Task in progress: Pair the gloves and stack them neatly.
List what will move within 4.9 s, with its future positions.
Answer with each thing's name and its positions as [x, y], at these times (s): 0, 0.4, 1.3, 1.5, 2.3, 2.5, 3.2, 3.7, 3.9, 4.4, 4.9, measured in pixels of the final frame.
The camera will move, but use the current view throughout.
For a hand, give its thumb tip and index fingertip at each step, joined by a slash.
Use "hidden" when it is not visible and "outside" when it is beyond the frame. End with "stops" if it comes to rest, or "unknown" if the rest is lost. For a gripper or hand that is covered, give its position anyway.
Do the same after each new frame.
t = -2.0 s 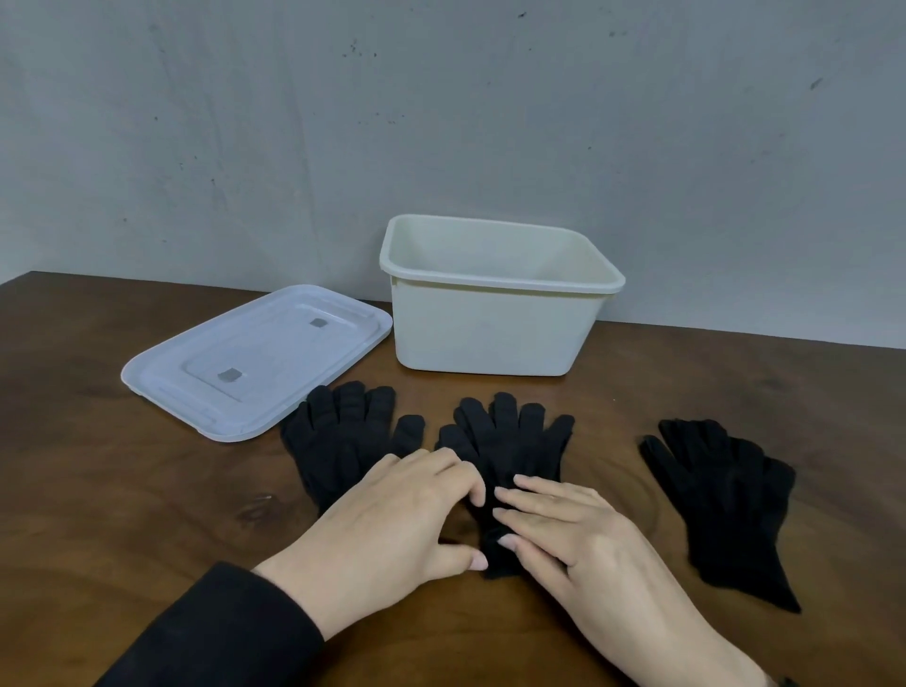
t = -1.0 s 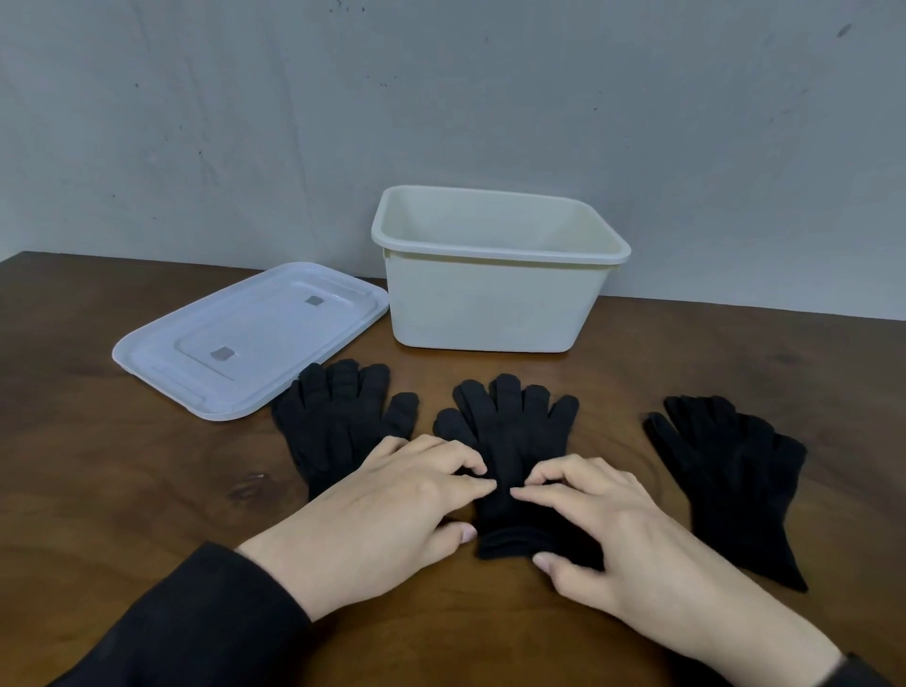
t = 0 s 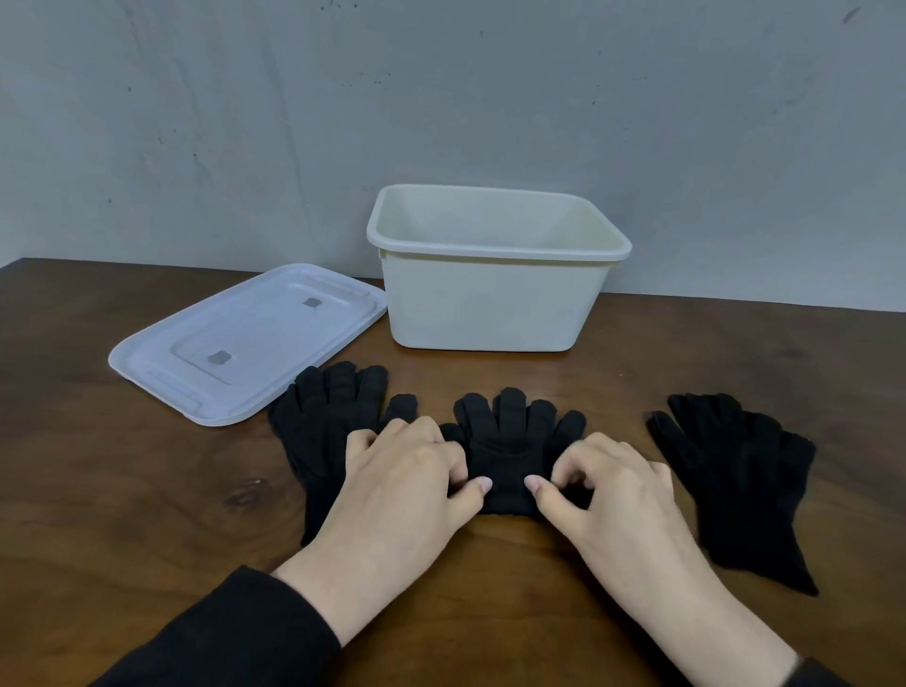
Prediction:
pair of black gloves: [508, 456] [509, 447] [499, 459] [494, 460] [494, 477] [482, 485] [538, 261] [481, 205] [441, 217] [411, 235] [411, 235]
left hand: [496, 466]/[466, 481] [494, 489]/[513, 451] [482, 448]/[482, 402] [450, 446]/[467, 409] [494, 455]/[489, 424] [475, 448]/[486, 439] [373, 378]/[387, 383] [381, 439]/[386, 409] [375, 413]/[383, 399] [379, 432]/[387, 408] [441, 459]/[431, 427]
right hand: [525, 482]/[555, 496] [530, 503]/[509, 467] [520, 455]/[523, 425] [528, 465]/[515, 452] [514, 471]/[501, 455] [490, 525]/[477, 462] [601, 312]/[565, 278] [524, 214]/[517, 211] [486, 229]/[480, 223] [451, 203]/[460, 222] [712, 501]/[709, 490]

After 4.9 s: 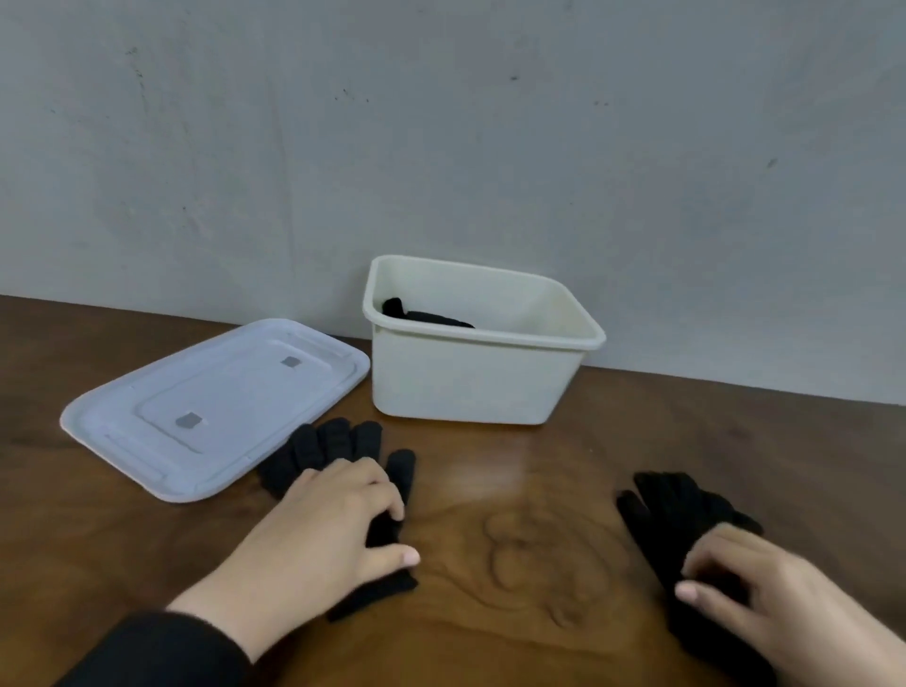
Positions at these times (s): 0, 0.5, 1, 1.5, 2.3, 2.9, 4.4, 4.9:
black knit glove: [687, 538] [676, 532] [616, 510] [494, 512] [505, 597] [505, 597] [508, 555] [500, 548]
black knit glove: [361, 475] [361, 475] [350, 487] [359, 528] [528, 472] [493, 513] [503, 530] [492, 535]
left hand: [429, 546]/[417, 507] [406, 615]/[379, 566] [378, 564]/[348, 574] [369, 489]/[352, 519] [421, 501]/[430, 509] [474, 601]/[482, 579] [489, 649]/[503, 559] [479, 552]/[450, 594]
right hand: [687, 594]/[680, 578] [720, 611]/[698, 599] [665, 424]/[656, 450] [478, 625]/[479, 597] [576, 412]/[557, 421] [491, 613]/[470, 566] [516, 603]/[497, 588] [523, 569]/[534, 602]

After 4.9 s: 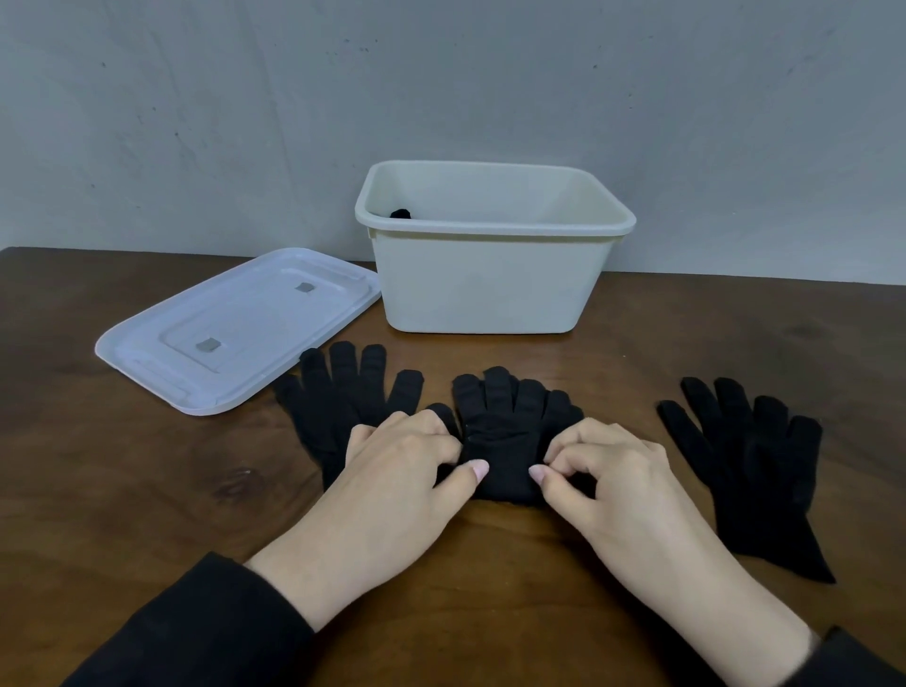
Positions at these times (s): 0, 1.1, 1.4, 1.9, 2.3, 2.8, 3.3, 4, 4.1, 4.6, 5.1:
black knit glove: [507, 446] [509, 452] [510, 451] [504, 448] [513, 447] [517, 475] [502, 470] [560, 265] [560, 170] [497, 226] [484, 218]
black knit glove: [507, 439] [512, 427] [510, 443] [504, 446] [513, 444] [517, 473] [502, 470] [560, 265] [560, 169] [497, 226] [484, 218]
left hand: [487, 452]/[456, 491] [501, 494]/[504, 430] [502, 476]/[506, 442] [482, 440]/[489, 395] [491, 462]/[512, 417] [501, 458]/[507, 436] [509, 486]/[508, 405] [352, 351]/[361, 359] [353, 361]/[359, 371] [352, 382]/[365, 392] [371, 386]/[370, 387]
right hand: [535, 467]/[548, 500] [507, 498]/[497, 442] [521, 481]/[503, 454] [534, 448]/[541, 416] [530, 486]/[508, 436] [529, 471]/[528, 443] [527, 484]/[509, 439] [601, 288]/[559, 256] [594, 193]/[562, 176] [531, 227]/[522, 218] [548, 143]/[539, 158]

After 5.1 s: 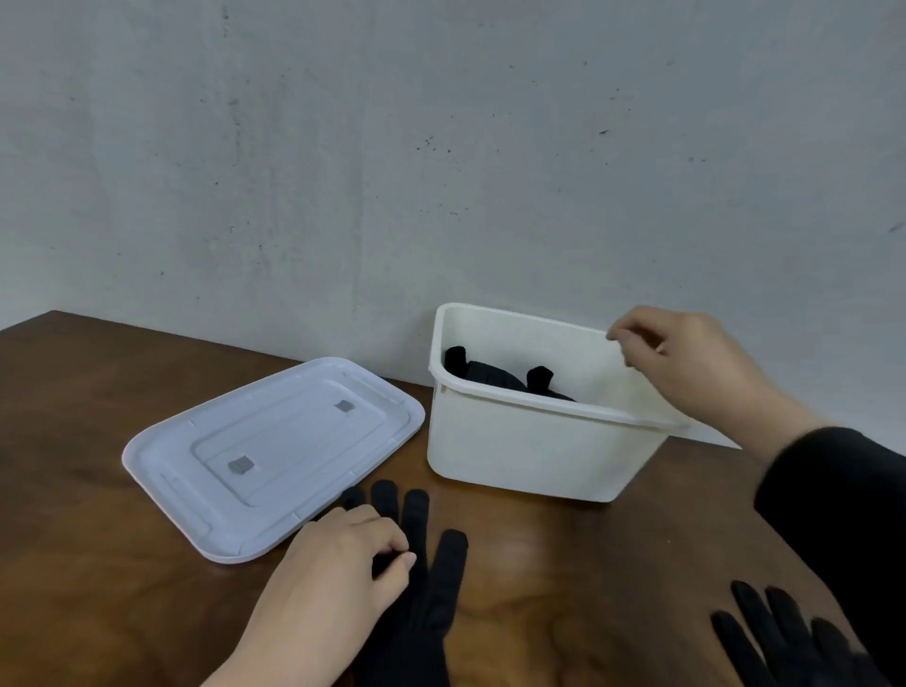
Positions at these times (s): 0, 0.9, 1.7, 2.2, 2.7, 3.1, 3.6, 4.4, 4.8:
black knit glove: [793, 652] [549, 628] [542, 680] [542, 680] [542, 680] [542, 680] [542, 680] [551, 675] [543, 658]
black knit glove: [415, 595] [402, 582] [584, 649] [614, 515] [548, 656] [552, 664] [541, 664] [555, 670] [546, 653]
left hand: [420, 556]/[417, 556] [439, 683]/[427, 681] [443, 587]/[491, 614] [489, 665]/[496, 650] outside/[505, 653] outside/[515, 658] outside/[538, 673] outside [524, 664]/[494, 644]
right hand: [624, 335]/[614, 346] outside [644, 587]/[620, 616] [661, 512]/[631, 490] outside outside outside outside outside/[558, 682]

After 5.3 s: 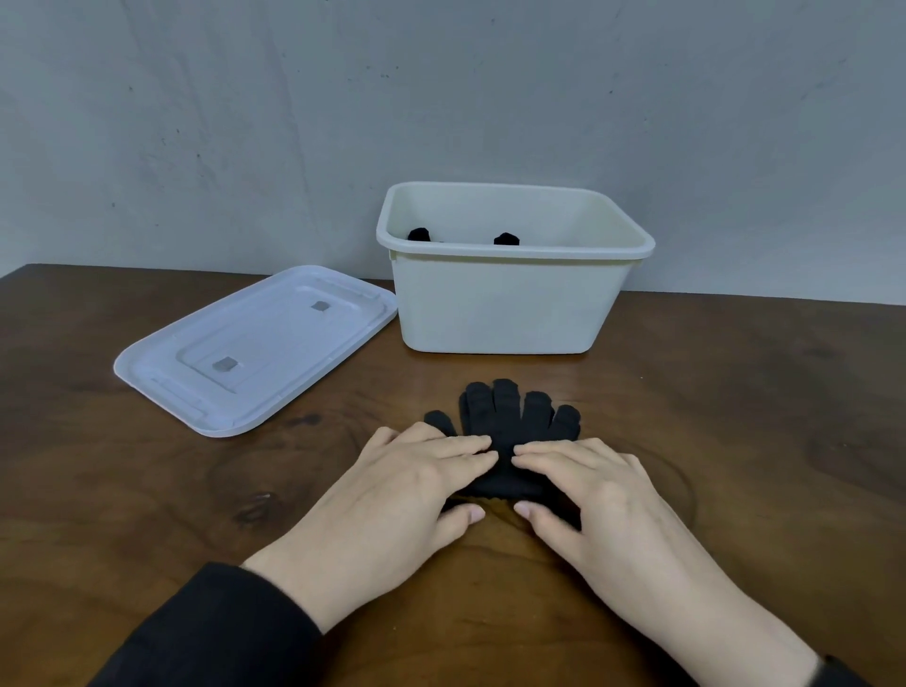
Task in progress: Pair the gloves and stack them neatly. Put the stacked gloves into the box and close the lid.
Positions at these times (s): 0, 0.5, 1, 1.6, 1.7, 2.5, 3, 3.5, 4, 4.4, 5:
black knit glove: [505, 450] [506, 473] [497, 463] [506, 492] [504, 489] [532, 409] [504, 221] hidden hidden hidden hidden
black knit glove: [505, 443] [506, 470] [496, 461] [506, 492] [503, 490] [534, 411] [504, 222] hidden hidden hidden hidden
white plastic box: [508, 269] [508, 269] [508, 269] [508, 269] [508, 269] [508, 269] [508, 269] [508, 269] [488, 254] [517, 316] hidden
pale blue plastic lid: [259, 347] [259, 347] [259, 347] [259, 347] [259, 347] [259, 347] [259, 347] [259, 347] [259, 347] [253, 338] [260, 57]
left hand: [493, 498]/[512, 434] [487, 467]/[498, 429] [467, 460]/[491, 430] [487, 471]/[500, 444] [490, 476]/[503, 433] [435, 404]/[443, 372] [405, 371]/[417, 371] [403, 368]/[415, 370] [331, 390]/[334, 369] [255, 392]/[252, 410] unknown
right hand: [513, 504]/[502, 455] [531, 480]/[523, 437] [538, 491]/[507, 470] [527, 490]/[519, 454] [527, 485]/[517, 459] [581, 441]/[547, 392] [547, 214]/[532, 206] [484, 282]/[480, 298] [515, 269]/[538, 279] [559, 335]/[592, 356] [732, 173]/outside

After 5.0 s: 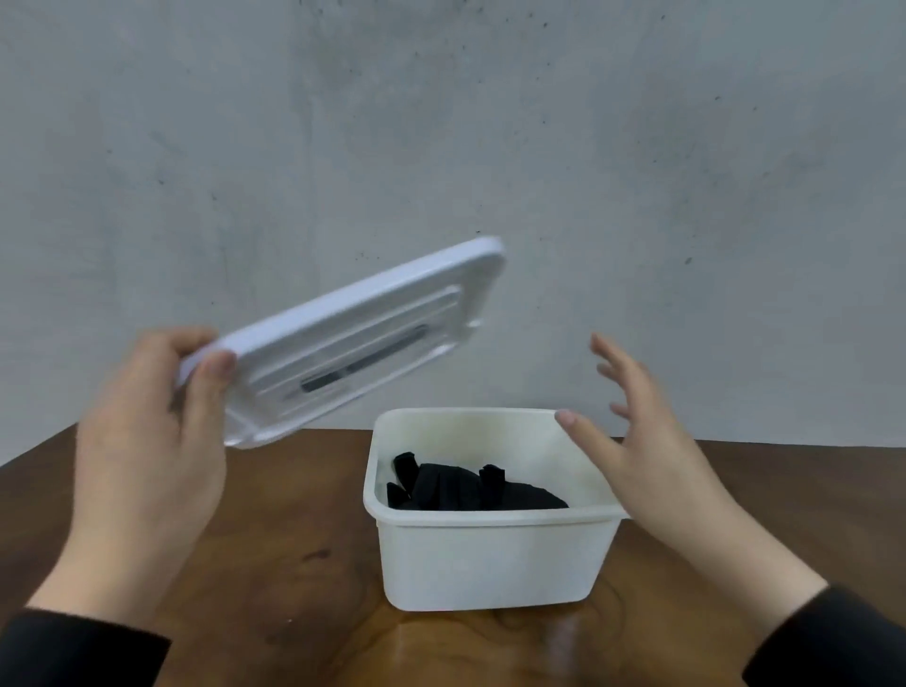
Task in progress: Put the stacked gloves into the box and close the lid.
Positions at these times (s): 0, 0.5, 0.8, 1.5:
pale blue plastic lid: [347, 344] [485, 403] [492, 436] [498, 461]
left hand: [219, 338]/[238, 338] [381, 411]/[392, 380] [388, 426]/[373, 444] [413, 514]/[412, 469]
right hand: [563, 409]/[590, 335] [614, 391]/[614, 380] [605, 441]/[594, 426] [616, 510]/[613, 460]

